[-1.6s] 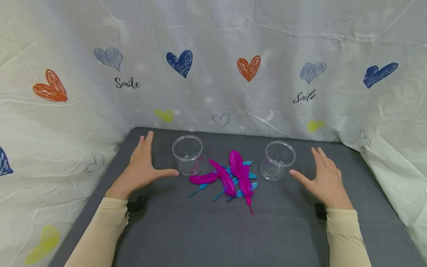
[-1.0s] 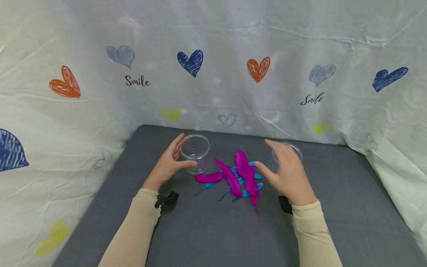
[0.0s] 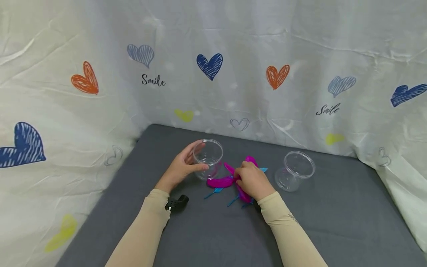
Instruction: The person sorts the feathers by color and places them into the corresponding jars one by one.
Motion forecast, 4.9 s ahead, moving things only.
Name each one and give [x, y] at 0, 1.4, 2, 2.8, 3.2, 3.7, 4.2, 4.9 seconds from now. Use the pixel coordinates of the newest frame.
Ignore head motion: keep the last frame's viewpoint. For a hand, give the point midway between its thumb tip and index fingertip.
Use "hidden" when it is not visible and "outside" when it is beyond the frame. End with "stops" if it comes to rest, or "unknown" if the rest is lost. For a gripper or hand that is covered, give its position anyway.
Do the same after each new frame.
magenta feather: [221, 182] [233, 144] [210, 154] [209, 171] stops
magenta feather: [242, 190] [242, 190] [242, 190] [242, 190] [242, 190] [242, 190] [243, 186] [247, 179]
right hand: [224, 178] [236, 142] [207, 147] [207, 151] [226, 167] [238, 197] [238, 200] [250, 189]

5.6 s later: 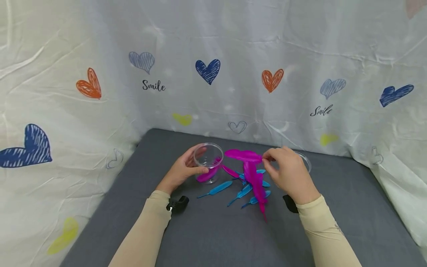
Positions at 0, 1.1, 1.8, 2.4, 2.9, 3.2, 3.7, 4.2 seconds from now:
magenta feather: [244, 156] [207, 156] [211, 170] [211, 170] hidden hidden hidden hidden
right hand: [250, 161] [205, 151] [211, 153] [237, 183] [238, 187] [240, 188] [246, 186] [249, 175]

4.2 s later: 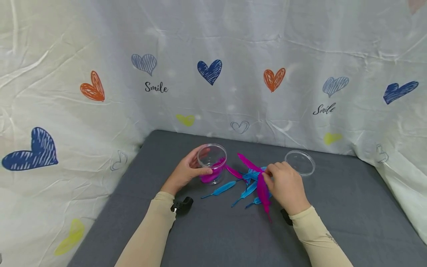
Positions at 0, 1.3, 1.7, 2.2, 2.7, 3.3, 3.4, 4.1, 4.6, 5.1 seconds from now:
magenta feather: [249, 163] [215, 152] [211, 156] [212, 162] [215, 168] hidden hidden hidden hidden hidden
slim magenta feather: [234, 173] [234, 173] [234, 173] [234, 173] [234, 173] [234, 173] [234, 173] [235, 173] [234, 175] [241, 163]
right hand: [252, 174] [217, 150] [211, 154] [208, 157] [224, 157] [234, 178] [234, 180] [234, 184] [236, 181] [242, 167]

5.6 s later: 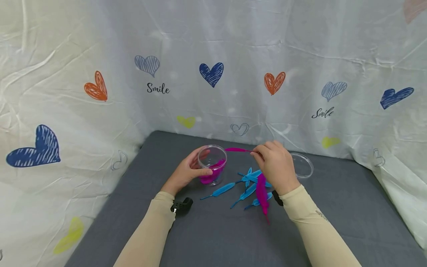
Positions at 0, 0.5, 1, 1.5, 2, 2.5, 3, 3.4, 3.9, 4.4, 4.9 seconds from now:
slim magenta feather: [237, 150] [216, 154] [213, 157] [215, 166] hidden hidden hidden hidden hidden hidden hidden
broad magenta feather: [262, 191] [262, 191] [262, 191] [262, 191] [262, 191] [264, 189] [264, 188] [267, 185] [271, 172] [257, 156] [234, 149]
right hand: [239, 153] [220, 155] [213, 156] [221, 161] [247, 185] [253, 205] [253, 203] [260, 197] [268, 186] [255, 169] [237, 156]

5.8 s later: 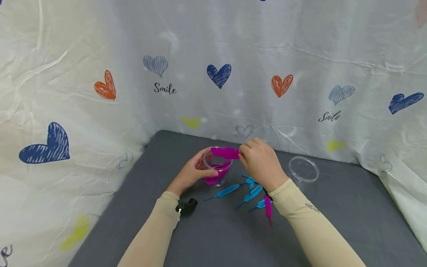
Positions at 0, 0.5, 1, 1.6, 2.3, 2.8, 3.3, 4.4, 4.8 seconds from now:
broad magenta feather: [225, 153] [218, 158] [219, 168] [220, 168] hidden hidden hidden hidden hidden
small magenta feather: [268, 208] [268, 208] [268, 208] [268, 208] [268, 208] [273, 204] [271, 205] [268, 196] [261, 184]
right hand: [227, 155] [217, 155] [215, 158] [238, 179] [260, 221] [260, 220] [265, 219] [271, 208] [258, 183]

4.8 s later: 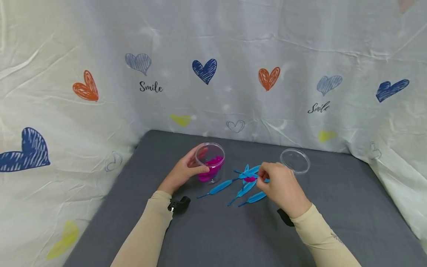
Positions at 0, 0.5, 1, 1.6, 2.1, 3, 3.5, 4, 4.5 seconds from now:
small magenta feather: [251, 179] [232, 159] [215, 152] [210, 164] hidden hidden hidden hidden hidden
blue feather: [220, 187] [220, 187] [220, 187] [220, 187] [220, 187] [222, 186] [222, 189] [251, 178] [284, 161]
left hand: [195, 155] [194, 155] [195, 155] [194, 155] [194, 154] [193, 193] [194, 195] [223, 180] [262, 152]
right hand: [248, 179] [230, 157] [213, 149] [206, 149] [276, 149] [280, 159] stops

